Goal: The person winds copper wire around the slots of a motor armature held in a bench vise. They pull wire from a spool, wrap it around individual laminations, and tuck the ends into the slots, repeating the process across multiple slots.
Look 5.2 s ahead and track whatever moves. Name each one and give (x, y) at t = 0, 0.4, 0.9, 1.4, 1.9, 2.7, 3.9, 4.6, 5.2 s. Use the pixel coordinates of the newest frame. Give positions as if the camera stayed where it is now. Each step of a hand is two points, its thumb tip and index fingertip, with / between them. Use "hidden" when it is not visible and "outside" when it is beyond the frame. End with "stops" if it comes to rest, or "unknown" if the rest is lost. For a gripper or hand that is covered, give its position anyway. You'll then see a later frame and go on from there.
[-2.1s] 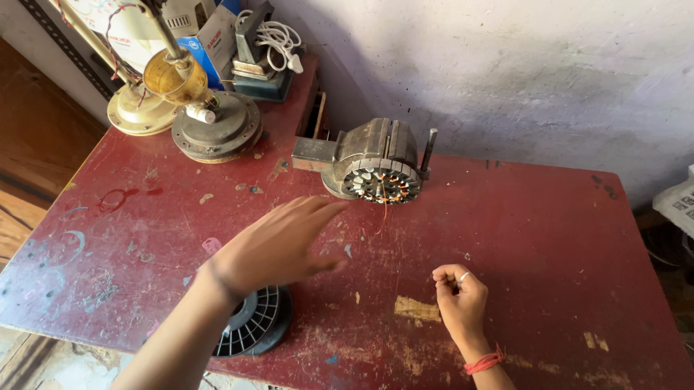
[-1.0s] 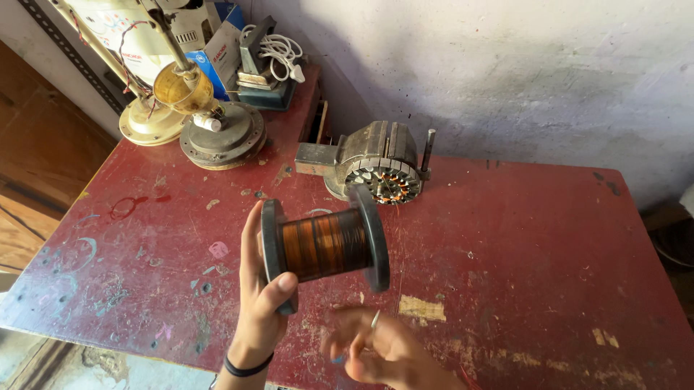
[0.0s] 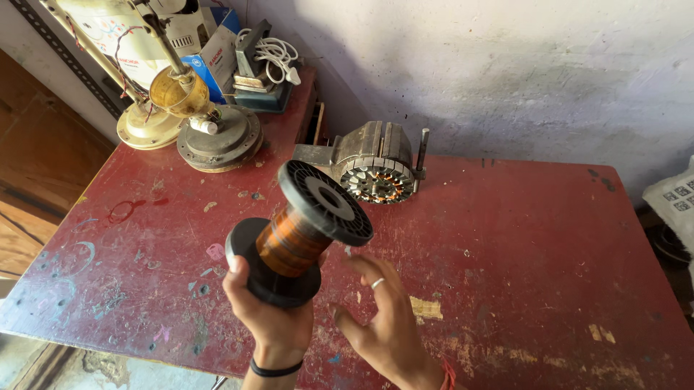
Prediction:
black spool of copper wire: (297, 234) (294, 235) (229, 288) (248, 304) (251, 310) stops
thin copper wire strand: hidden hidden (414, 203) (422, 213) (420, 267) (386, 203) (387, 167) (394, 163) (380, 174)
left hand: (236, 262)/(273, 230) (221, 264)/(269, 231) (140, 301)/(211, 216) (279, 318)/(234, 243) (360, 212)/(357, 215) (394, 213)/(401, 214) (383, 173)/(380, 154) (380, 177)/(395, 157) (378, 177)/(382, 146)
right hand: (336, 311)/(346, 263) (319, 312)/(323, 241) (495, 285)/(480, 290) (527, 311)/(521, 317) (435, 374)/(476, 384) (401, 188)/(398, 166) (403, 170)/(400, 171) (405, 145)/(404, 143) (390, 175)/(392, 173)

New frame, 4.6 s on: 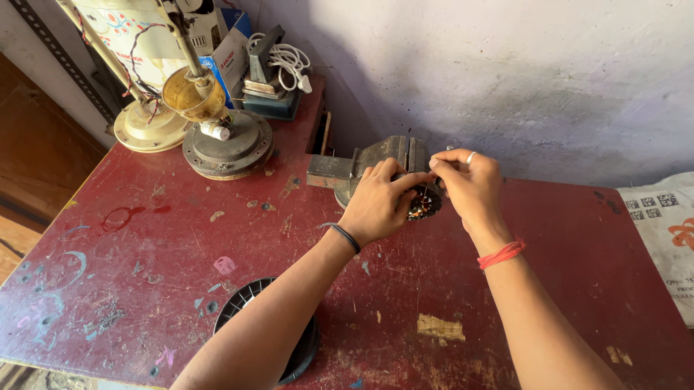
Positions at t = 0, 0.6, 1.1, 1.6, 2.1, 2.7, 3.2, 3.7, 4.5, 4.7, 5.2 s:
thin copper wire strand: (427, 182) (418, 195) (420, 178) (402, 192) (394, 210) (405, 211) (403, 222) (406, 223) (415, 253) (410, 217) (401, 192)
left hand: (412, 195)/(430, 176) (411, 195)/(419, 164) (411, 194)/(414, 157) (398, 197)/(410, 171) (389, 200)/(405, 170) (392, 196)/(402, 174) (405, 200)/(407, 175) (398, 196)/(408, 162) (409, 200)/(413, 159) (407, 199)/(410, 156) (391, 190)/(387, 193)
right hand: (436, 164)/(434, 161) (423, 194)/(424, 191) (427, 171)/(428, 169) (405, 193)/(407, 189) (398, 210)/(398, 205) (407, 214)/(404, 211) (403, 228)/(404, 223) (408, 231)/(403, 225) (426, 295)/(427, 276) (436, 206)/(458, 169) (411, 194)/(429, 157)

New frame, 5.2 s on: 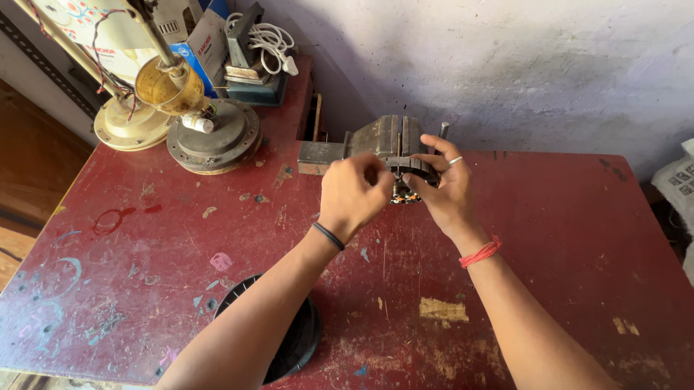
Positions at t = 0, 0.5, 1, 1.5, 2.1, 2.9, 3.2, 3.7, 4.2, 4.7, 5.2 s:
thin copper wire strand: (395, 178) (409, 207) (422, 270) (413, 184) (430, 166) (393, 267) (423, 177) (406, 161) (399, 192) (398, 175) (400, 183)
left hand: (384, 176)/(380, 179) (408, 210)/(400, 223) (430, 254)/(419, 258) (377, 175)/(387, 135) (407, 179)/(410, 142) (403, 179)/(423, 154) (407, 177)/(415, 147) (405, 182)/(414, 144) (405, 180)/(411, 155) (397, 181)/(412, 153) (393, 186)/(401, 158)
right hand: (405, 178)/(423, 139) (408, 177)/(420, 152) (404, 193)/(405, 181) (417, 186)/(417, 179) (438, 173)/(437, 164) (439, 167)/(432, 159) (433, 173)/(430, 166) (411, 164)/(411, 153) (403, 195)/(405, 190) (402, 174)/(404, 171) (405, 185)/(406, 181)

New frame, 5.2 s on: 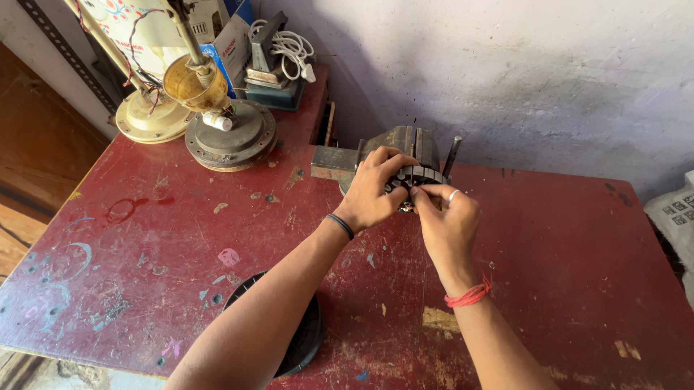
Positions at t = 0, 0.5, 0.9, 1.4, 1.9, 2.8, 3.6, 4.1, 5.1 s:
thin copper wire strand: (411, 188) (410, 191) (401, 206) (408, 222) (390, 271) (409, 189) (408, 211) (430, 265) (416, 213)
left hand: (404, 191)/(413, 164) (397, 187)/(412, 164) (397, 185)/(408, 164) (410, 189)/(409, 166) (408, 188)/(411, 169) (403, 192)/(405, 157) (409, 217)/(400, 236) (435, 262)/(427, 276) (407, 212)/(410, 214)
right hand: (416, 190)/(416, 186) (416, 193)/(416, 189) (405, 209)/(404, 207) (413, 227)/(409, 224) (391, 325)/(386, 324) (423, 189)/(447, 143) (416, 185)/(434, 163) (414, 200)/(415, 194) (434, 276)/(424, 280)

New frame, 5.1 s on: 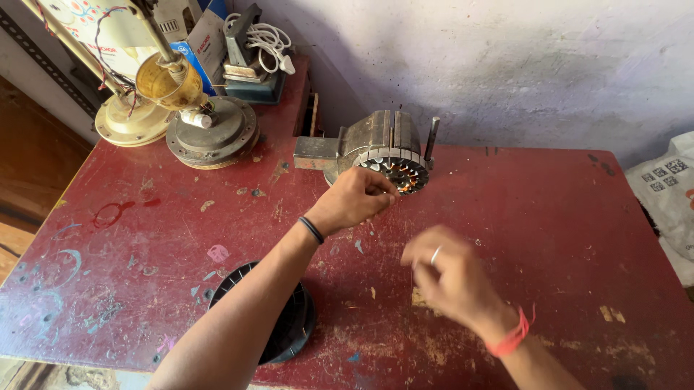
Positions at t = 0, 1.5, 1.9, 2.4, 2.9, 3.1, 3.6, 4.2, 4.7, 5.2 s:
thin copper wire strand: (399, 198) (425, 152) (417, 143) (408, 173) (400, 168) (394, 165) (386, 185) (386, 210) (372, 269) (369, 223)
left hand: (390, 198)/(393, 200) (400, 172)/(403, 138) (401, 172)/(415, 149) (392, 183)/(408, 146) (374, 175)/(389, 137) (381, 179)/(398, 144) (381, 176)/(388, 151) (380, 171)/(385, 152) (397, 174)/(396, 142) (366, 157)/(360, 145)
right hand: (418, 259)/(409, 263) (434, 138)/(436, 133) (422, 129)/(422, 123) (418, 173)/(422, 166) (403, 169)/(404, 162) (398, 163)/(399, 158) (390, 184)/(390, 179) (389, 219)/(388, 213) (371, 331)/(367, 331) (407, 169)/(428, 122)

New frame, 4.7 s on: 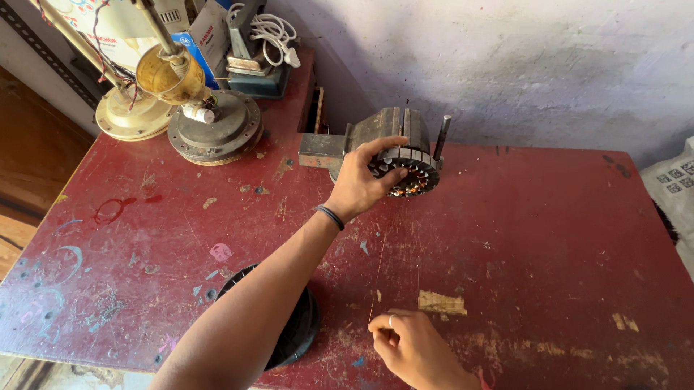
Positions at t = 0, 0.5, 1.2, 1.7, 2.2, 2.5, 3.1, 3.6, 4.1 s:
thin copper wire strand: (378, 271) (376, 224) (396, 203) (416, 232) (414, 177) (418, 158) (414, 163) (369, 152) (388, 214)
left hand: (406, 174)/(405, 141) (374, 157)/(368, 143) (396, 209)/(397, 218) (399, 235)/(415, 239) (391, 186)/(405, 171) (389, 187)/(407, 171) (412, 193)/(415, 203) (392, 218)/(387, 233) (395, 226)/(380, 250)
right hand: (376, 334)/(372, 334) (416, 169)/(439, 121) (404, 170)/(422, 147) (404, 188)/(403, 179) (419, 177)/(418, 172) (430, 152)/(428, 146) (420, 139)/(417, 137) (422, 152)/(404, 148) (408, 176)/(405, 159)

